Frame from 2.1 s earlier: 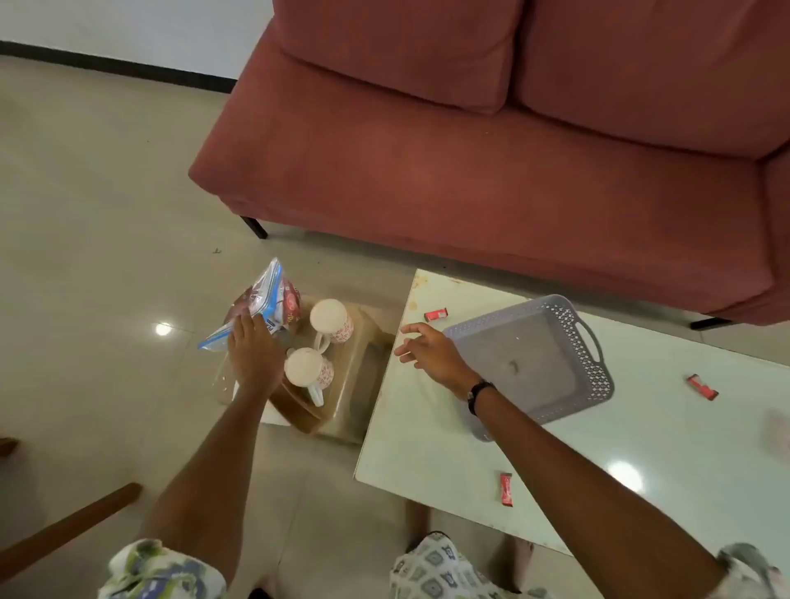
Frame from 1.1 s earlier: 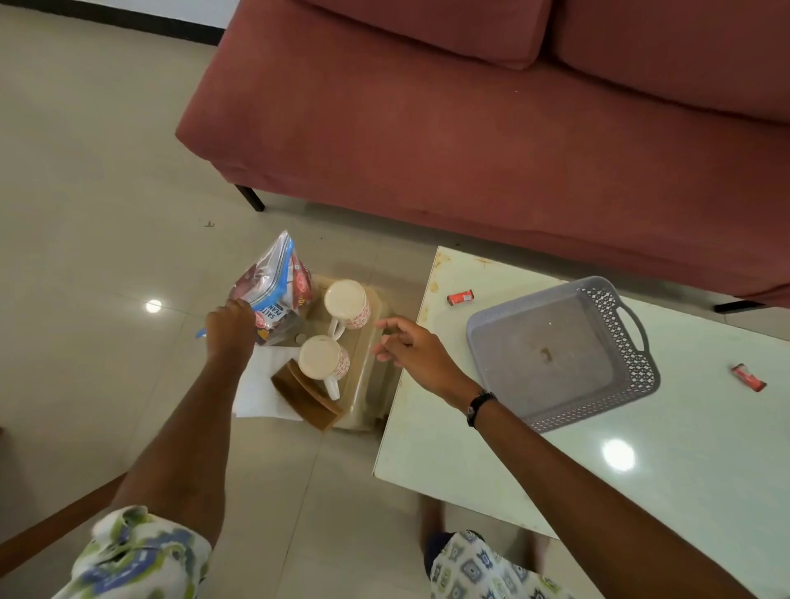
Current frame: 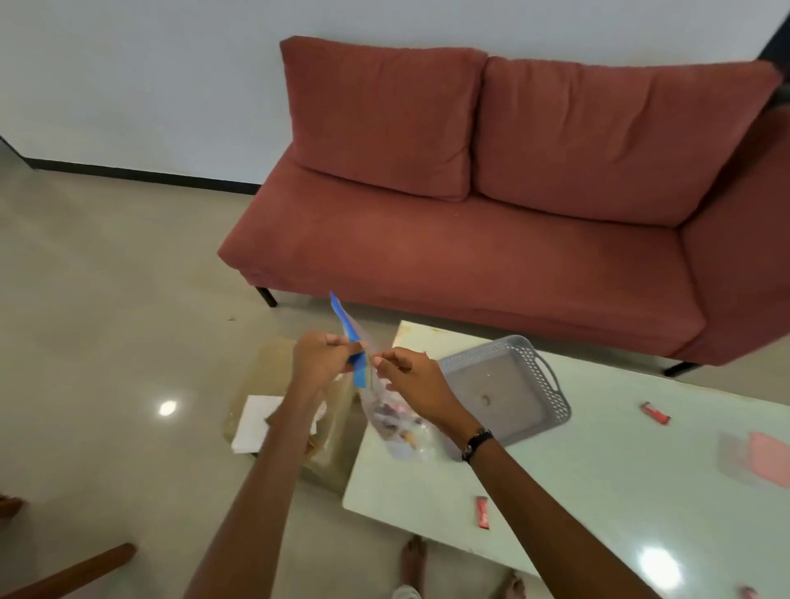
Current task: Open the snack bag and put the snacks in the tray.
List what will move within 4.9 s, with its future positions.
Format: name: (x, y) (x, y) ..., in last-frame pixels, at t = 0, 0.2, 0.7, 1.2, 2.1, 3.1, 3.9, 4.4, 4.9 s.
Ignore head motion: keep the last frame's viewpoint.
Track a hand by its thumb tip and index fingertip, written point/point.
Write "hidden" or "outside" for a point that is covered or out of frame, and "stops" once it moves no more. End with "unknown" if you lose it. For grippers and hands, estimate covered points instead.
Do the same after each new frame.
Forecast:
clear zip bag with blue seal: (385, 398) (474, 431) (525, 497) (526, 523) (525, 464) (533, 452) (534, 458) (515, 475) (515, 482)
left hand: (364, 348)/(357, 357) (449, 393)/(440, 397) (547, 432)/(536, 453) (506, 452)/(514, 462) (521, 466)/(528, 490) (529, 464)/(537, 488) (529, 462)/(526, 482) (512, 466)/(498, 480) (481, 448)/(477, 463)
right hand: (378, 360)/(373, 365) (449, 417)/(453, 415) (549, 473)/(553, 498) (519, 484)/(521, 487) (525, 480)/(524, 501) (546, 467)/(540, 480) (538, 460)/(554, 479) (529, 441)/(548, 452) (550, 475)/(550, 473)

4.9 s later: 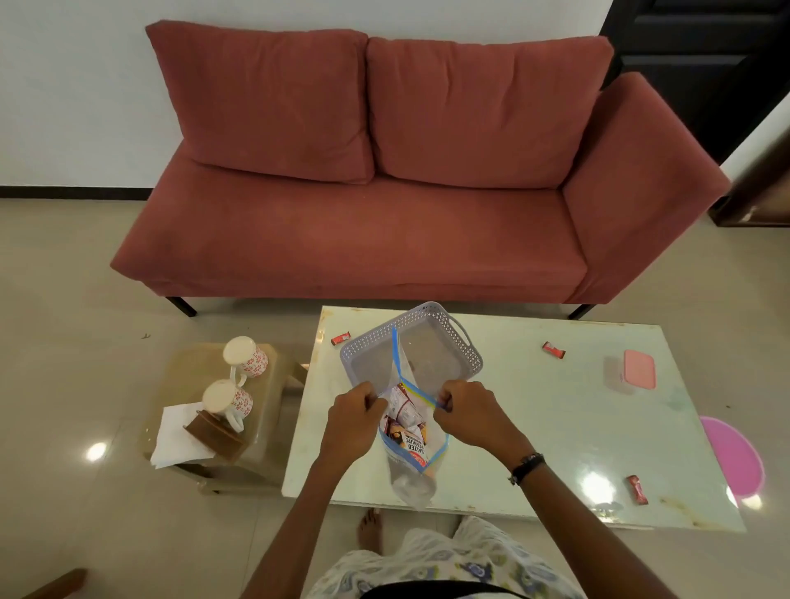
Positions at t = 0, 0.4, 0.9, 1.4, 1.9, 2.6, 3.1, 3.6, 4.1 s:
clear zip bag with blue seal: (410, 422) (403, 427) (416, 428) (413, 437) (437, 447) (431, 383) (391, 349) (391, 363) (391, 352)
red and yellow snack packet: hidden (399, 403) (404, 400) (393, 406) (399, 401) (402, 371) (428, 284) (431, 322) (436, 322)
salted peanuts packet: (406, 438) (397, 451) (407, 448) (386, 449) (399, 427) (416, 400) (378, 358) stops
left hand: (379, 399)/(372, 412) (385, 404)/(376, 417) (364, 380)/(360, 392) (362, 382)/(363, 399) (385, 384)/(386, 388) (376, 356)/(383, 375) (343, 340)/(349, 350) (353, 345)/(364, 357) (350, 344)/(358, 357)
right hand: (439, 409)/(440, 408) (408, 376)/(407, 378) (446, 380)/(445, 379) (437, 361)/(439, 364) (419, 406)/(416, 402) (430, 379)/(426, 372) (455, 275)/(446, 271) (446, 309)/(442, 306) (443, 316)/(440, 316)

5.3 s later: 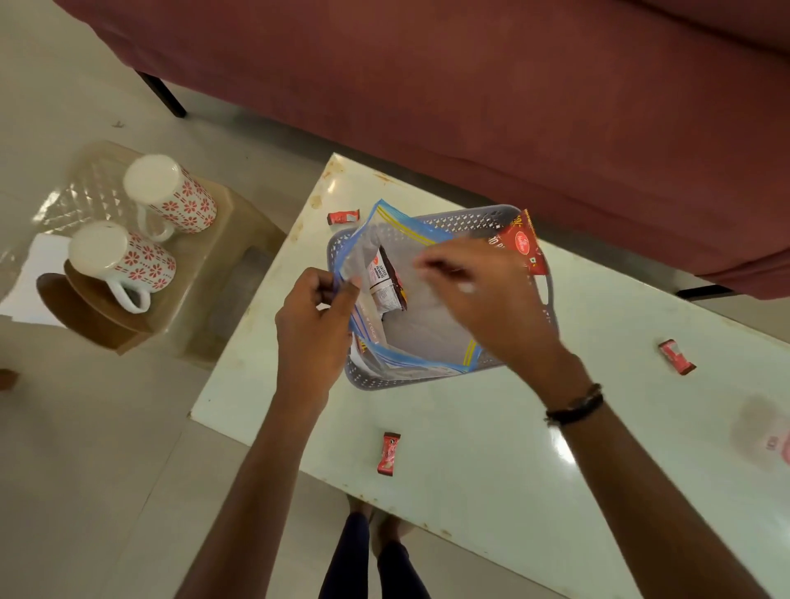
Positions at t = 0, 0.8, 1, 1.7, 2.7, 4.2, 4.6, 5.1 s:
clear zip bag with blue seal: (405, 296) (394, 303) (408, 300) (419, 292) (403, 296) (395, 294) (382, 284) (390, 282)
salted peanuts packet: (384, 283) (375, 287) (400, 273) (548, 285) (528, 311) stops
red and yellow snack packet: hidden hidden hidden (373, 312) (364, 316) (451, 201) (567, 219) (487, 282)
left hand: (351, 274)/(346, 292) (331, 264)/(330, 275) (336, 262)/(332, 263) (359, 263)/(350, 256) (343, 280)/(334, 264) (333, 268)/(326, 256) (319, 272)/(314, 260) (326, 270)/(320, 258)
right hand: (430, 264)/(419, 262) (400, 290)/(391, 294) (399, 258)/(392, 247) (577, 265)/(572, 263) (521, 239)/(516, 232) (527, 218)/(485, 190) (581, 223)/(586, 196) (501, 278)/(493, 269)

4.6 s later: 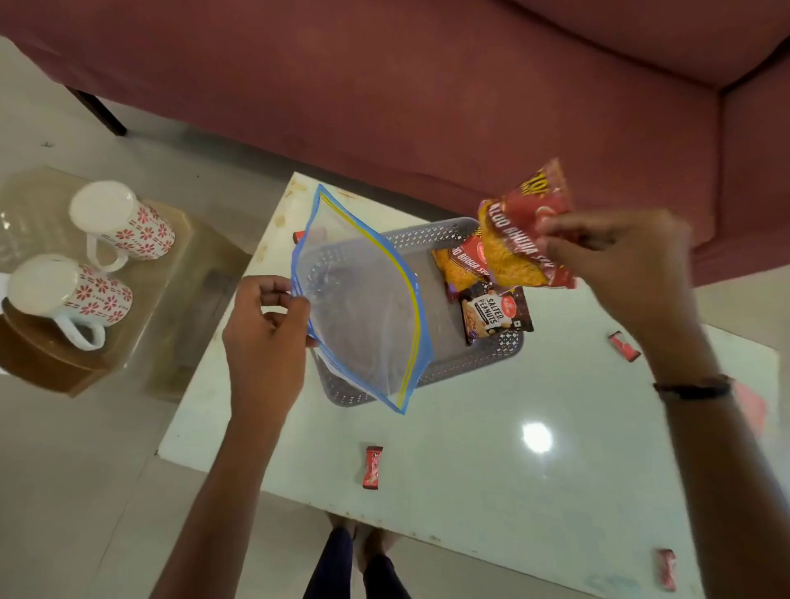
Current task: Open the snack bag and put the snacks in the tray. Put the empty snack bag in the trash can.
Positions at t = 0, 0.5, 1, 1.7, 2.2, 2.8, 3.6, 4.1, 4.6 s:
clear zip bag with blue seal: (360, 303) (368, 300) (370, 299) (382, 304) (461, 348) (518, 467) (689, 534) outside (774, 506)
red and yellow snack packet: (527, 232) (455, 290) (456, 294) stops
left hand: (297, 295)/(291, 283) (304, 293)/(296, 282) (303, 291)/(295, 281) (328, 304)/(315, 296) (372, 360)/(290, 295) (475, 442)/(475, 420) (654, 536)/(666, 497) outside outside
right hand: (540, 236)/(542, 212) (467, 286)/(459, 278) (477, 288)/(474, 282) (377, 422)/(420, 348) (562, 350)/(538, 344) (582, 508)/(588, 445) (716, 559)/(732, 512) outside (787, 554)/(779, 522)

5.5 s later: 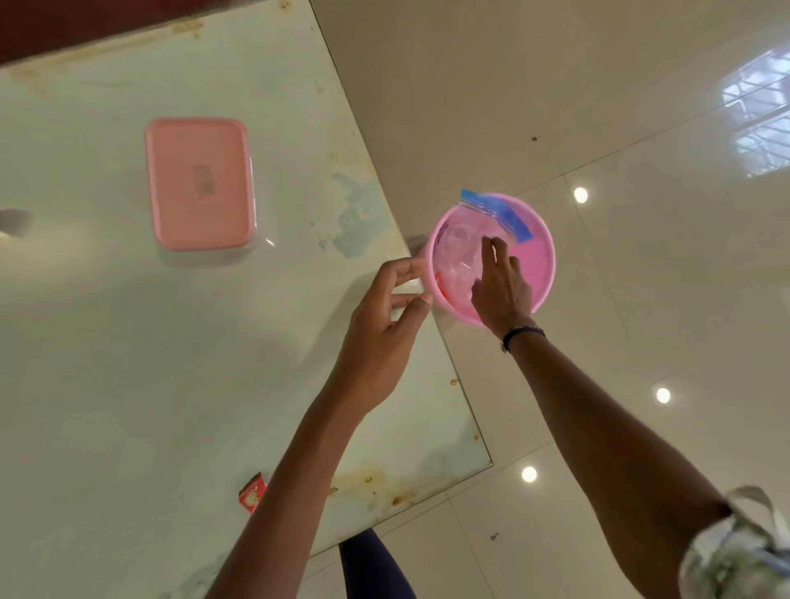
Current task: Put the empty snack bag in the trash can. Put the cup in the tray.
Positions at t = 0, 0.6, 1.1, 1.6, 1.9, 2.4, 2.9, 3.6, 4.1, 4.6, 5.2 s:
clear zip bag with blue seal: (479, 251) (484, 250) (496, 247) (496, 247) (496, 247) hidden hidden hidden hidden hidden hidden
left hand: (426, 295)/(432, 265) (423, 298)/(431, 270) (313, 316)/(322, 280) outside unknown
right hand: (488, 285)/(489, 241) (499, 270)/(490, 257) (425, 272)/(414, 254) outside outside unknown

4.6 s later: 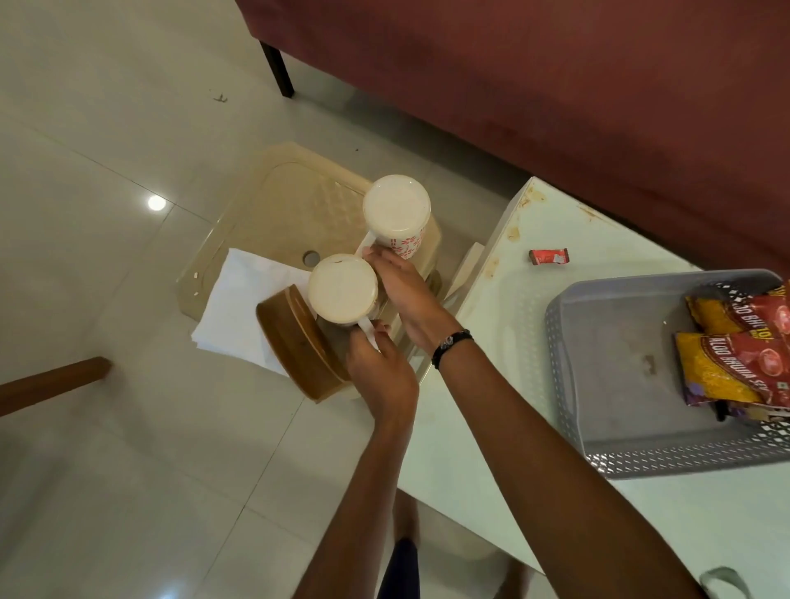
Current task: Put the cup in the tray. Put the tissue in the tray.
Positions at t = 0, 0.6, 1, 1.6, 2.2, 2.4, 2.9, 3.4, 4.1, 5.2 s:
white mug with red flowers: (344, 291) (360, 284) (563, 306) (651, 324) (660, 316) (665, 314) stops
white mug with red flowers: (396, 215) (444, 230) (654, 318) (724, 391) (672, 388) (667, 385) (680, 384) stops
left hand: (379, 326)/(372, 316) (397, 328)/(391, 315) (586, 365)/(589, 373) (652, 371)/(651, 368) (626, 343)/(638, 337) (624, 338)/(633, 327) (618, 337)/(622, 322) (606, 378)/(613, 363) (290, 383)/(289, 348) (315, 366)/(284, 332)
right hand: (368, 251)/(354, 260) (443, 276)/(438, 287) (647, 373)/(635, 387) (730, 438)/(719, 449) (645, 416)/(635, 420) (635, 403)/(629, 394) (635, 392)/(628, 386) (643, 391)/(647, 380) (314, 341)/(314, 324) (317, 341)/(309, 323)

